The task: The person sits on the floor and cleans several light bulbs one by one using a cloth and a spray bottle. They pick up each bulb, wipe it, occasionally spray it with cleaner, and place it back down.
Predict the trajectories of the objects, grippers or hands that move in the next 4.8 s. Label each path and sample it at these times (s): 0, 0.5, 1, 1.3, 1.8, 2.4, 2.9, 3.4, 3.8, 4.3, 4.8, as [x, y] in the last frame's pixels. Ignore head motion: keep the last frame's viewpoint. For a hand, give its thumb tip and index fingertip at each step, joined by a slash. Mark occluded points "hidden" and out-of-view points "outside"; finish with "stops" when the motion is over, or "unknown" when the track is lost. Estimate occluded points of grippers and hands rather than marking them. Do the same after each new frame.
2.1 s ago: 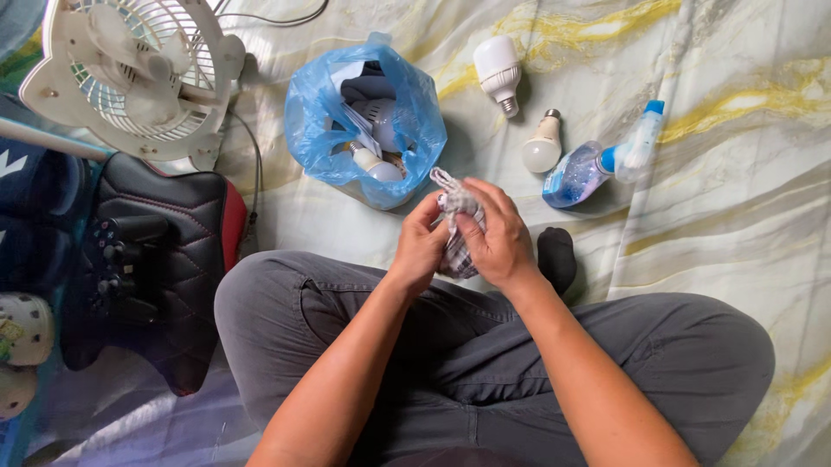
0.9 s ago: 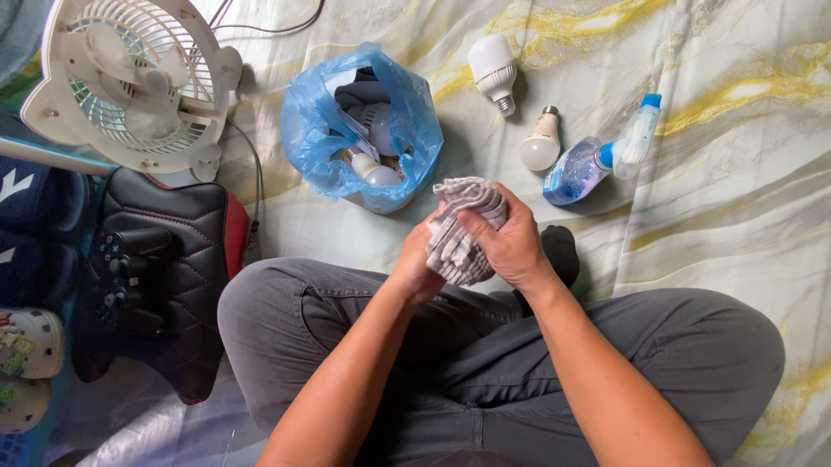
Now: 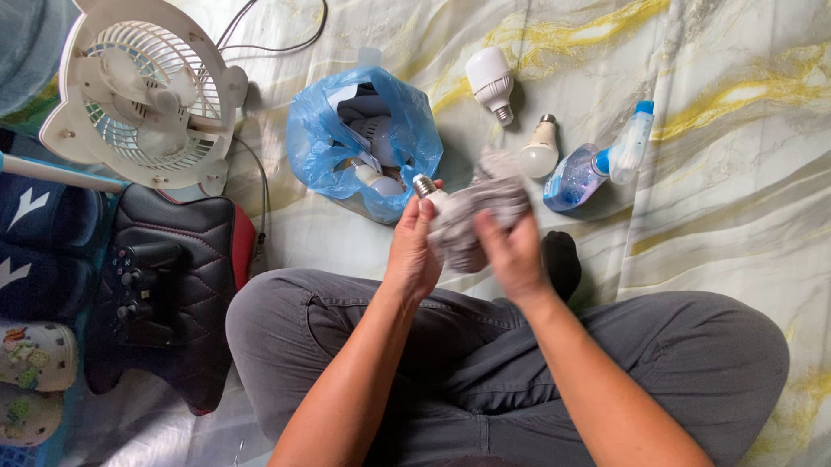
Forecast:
checkered cloth: [480, 214] [464, 226] [468, 223] [477, 222] [470, 240] [483, 220] [509, 220] [506, 221] [499, 231] [472, 242] [484, 232]
small white bulb with lavender tip: [439, 202] [444, 207] [448, 202] [451, 207] [445, 266] [452, 246] [471, 169] [486, 160] [497, 154] stops
blue plastic bag: [365, 140] [365, 140] [365, 140] [365, 140] [365, 140] [365, 140] [365, 140] [365, 140] [365, 146] [352, 153] [358, 152]
left hand: [425, 200]/[443, 186] [434, 206]/[453, 186] [436, 206]/[446, 188] [441, 212]/[454, 196] [456, 218]/[477, 223] [451, 227]/[457, 216] [485, 169]/[469, 170] [502, 158]/[472, 154] [372, 194]/[368, 194] [323, 157]/[313, 157] [370, 185]/[349, 207]
right hand: [485, 214]/[491, 183] [453, 235]/[478, 194] [468, 221]/[481, 193] [473, 210]/[480, 195] [467, 222]/[466, 212] [479, 201]/[477, 196] [527, 207]/[521, 203] [510, 218]/[517, 206] [498, 218]/[510, 203] [481, 233]/[493, 208] [478, 236]/[499, 221]

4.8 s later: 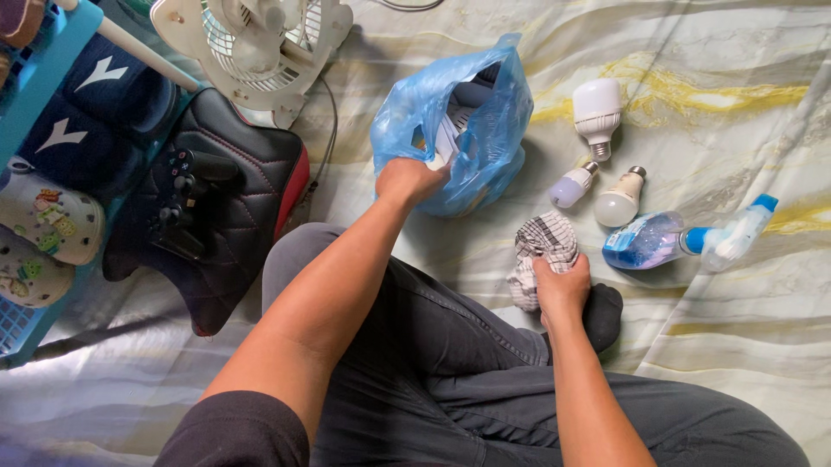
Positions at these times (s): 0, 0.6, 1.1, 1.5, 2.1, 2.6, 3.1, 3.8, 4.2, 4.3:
checkered cloth: [543, 254] [586, 250] [536, 221] [539, 226] [518, 224] [525, 222] [579, 230] stops
large round white bulb: [458, 160] [459, 142] [494, 175] [517, 196] [546, 223] [541, 226] [536, 228] [555, 247] [562, 256] [558, 250]
left hand: [452, 164]/[417, 176] [439, 143]/[454, 124] [531, 225]/[543, 207] [514, 220]/[526, 205] [529, 250]/[537, 240] [510, 221]/[545, 221] [521, 218]/[550, 222] [548, 252]/[561, 230] [548, 240]/[565, 229] [538, 229]/[555, 222]
right hand: [536, 256]/[560, 249] [601, 243]/[609, 226] [551, 269]/[564, 233] [527, 266]/[534, 239] [542, 253]/[542, 234] [544, 262]/[560, 227] [598, 255]/[625, 229] [594, 238]/[590, 221] [595, 240]/[586, 226] [598, 237]/[584, 229]

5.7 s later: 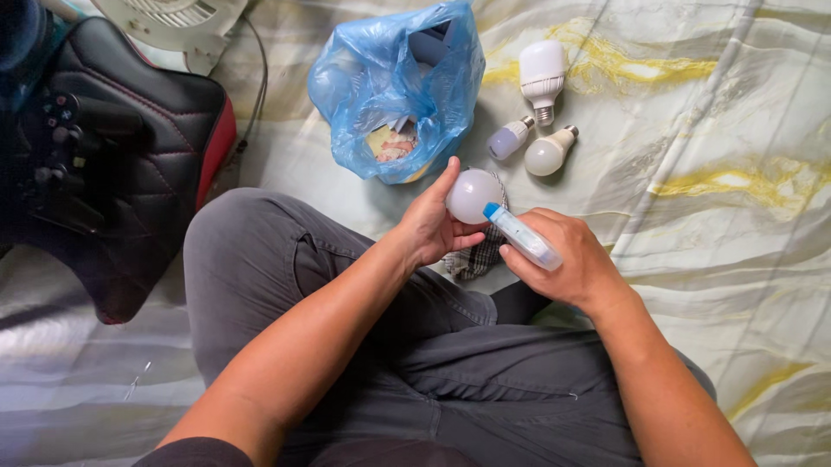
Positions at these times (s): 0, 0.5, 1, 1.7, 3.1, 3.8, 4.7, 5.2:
checkered cloth: [475, 253] [475, 253] [475, 253] [488, 213] [529, 199] [542, 217] [527, 200] [532, 199]
large round white bulb: [473, 196] [474, 205] [470, 209] [464, 210] [502, 172] [501, 185] [497, 225] [495, 244]
blue spray bottle: [530, 243] [533, 248] [641, 209] [656, 207] stops
left hand: [452, 159]/[485, 191] [448, 169]/[477, 192] [456, 173]/[456, 184] [488, 206]/[480, 189] [506, 181]/[509, 141] [484, 177]/[496, 162] [506, 220]/[511, 213] [497, 198]/[503, 210]
right hand: [506, 250]/[511, 233] [519, 252]/[525, 234] [642, 188]/[674, 187] [491, 240]/[516, 208] [509, 211]/[531, 174] [508, 221]/[554, 190] [560, 190]/[570, 181] [539, 199]/[558, 179]

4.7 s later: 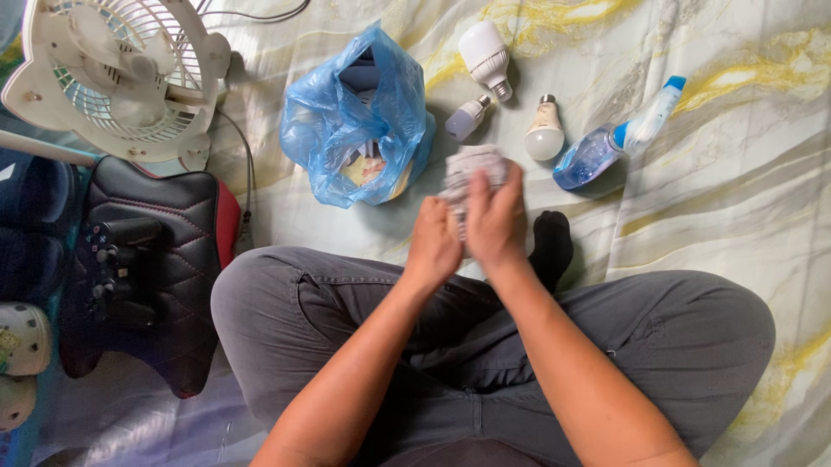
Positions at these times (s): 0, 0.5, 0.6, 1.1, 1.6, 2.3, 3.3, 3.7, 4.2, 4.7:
checkered cloth: [471, 179] [473, 177] [474, 183] [468, 181] [477, 173] [493, 168] [451, 196] [444, 206] [495, 181] [518, 184]
large round white bulb: [450, 210] [457, 229] [454, 229] [450, 230] [458, 232] [466, 230] [436, 183] [424, 163] [459, 193] [445, 186]
left hand: [458, 203]/[466, 195] [440, 185]/[458, 194] [430, 187]/[459, 196] [436, 190]/[462, 192] [442, 188]/[478, 206] [448, 186]/[494, 211] [427, 188]/[457, 184] [416, 175]/[431, 168] [452, 195]/[457, 168] [421, 182]/[460, 170]
right hand: [488, 161]/[507, 148] [471, 175]/[490, 150] [470, 187]/[487, 158] [458, 190]/[487, 153] [471, 175]/[484, 155] [503, 156]/[489, 151] [452, 201]/[472, 172] [458, 210]/[478, 169] [505, 166]/[478, 167] [554, 161]/[523, 149]

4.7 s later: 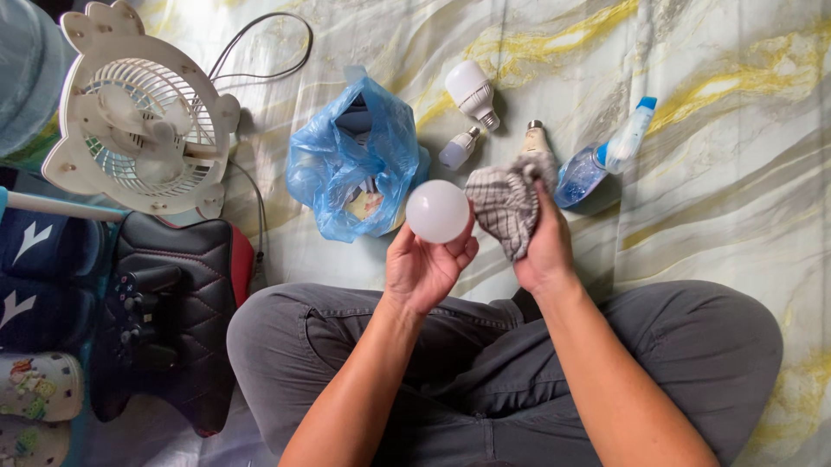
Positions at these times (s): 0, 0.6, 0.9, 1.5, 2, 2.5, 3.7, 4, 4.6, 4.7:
checkered cloth: [506, 204] [485, 206] [459, 227] [469, 211] [471, 220] [481, 213] [475, 203] [519, 194] [480, 209] [450, 219]
large round white bulb: [438, 211] [449, 209] [462, 207] [465, 262] [463, 266] [462, 266] [445, 226] [425, 216] [427, 211] [421, 216]
left hand: [414, 210]/[450, 196] [454, 224]/[446, 184] [444, 222]/[445, 187] [441, 228]/[437, 199] [434, 218]/[444, 203] [438, 219]/[492, 237] [414, 215]/[448, 206] [383, 204]/[427, 196] [402, 211]/[430, 201] [431, 223]/[427, 200]
right hand: [538, 180]/[509, 171] [485, 203]/[479, 193] [456, 223]/[468, 192] [458, 212]/[459, 198] [463, 224]/[462, 198] [488, 194]/[475, 194] [479, 198]/[462, 192] [551, 184]/[530, 165] [499, 213]/[484, 182] [461, 230]/[469, 190]

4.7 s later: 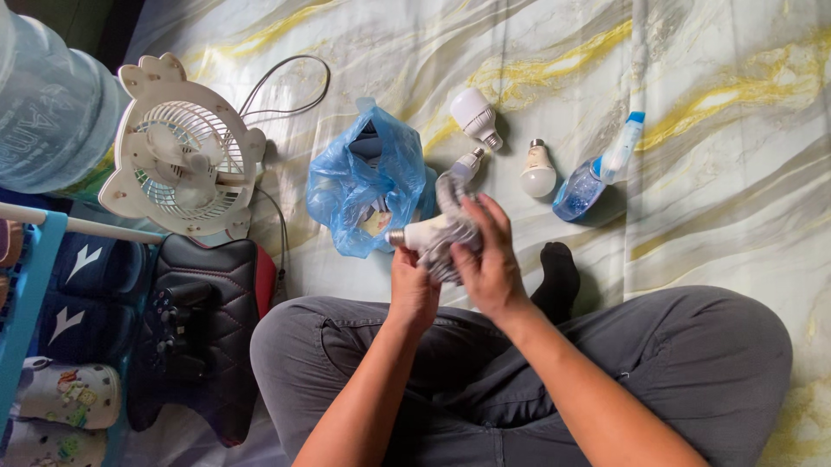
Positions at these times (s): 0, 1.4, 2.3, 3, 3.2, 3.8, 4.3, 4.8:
checkered cloth: [451, 236] [470, 230] [465, 242] [473, 226] [476, 227] [449, 246] [506, 211] [490, 244]
large round white bulb: [426, 235] [449, 238] [456, 226] [465, 281] [452, 280] [429, 229] [434, 241] [456, 240]
left hand: [435, 241]/[432, 220] [463, 260]/[456, 231] [453, 250]/[453, 221] [457, 251]/[482, 251] [445, 246]/[480, 261] [411, 234]/[439, 224] [400, 230]/[433, 224] [451, 247]/[451, 221]
right hand: [460, 246]/[468, 209] [474, 229]/[467, 221] [463, 234]/[472, 219] [480, 215]/[469, 223] [484, 217]/[470, 224] [445, 254]/[458, 227] [540, 217]/[508, 193] [507, 212]/[481, 215]

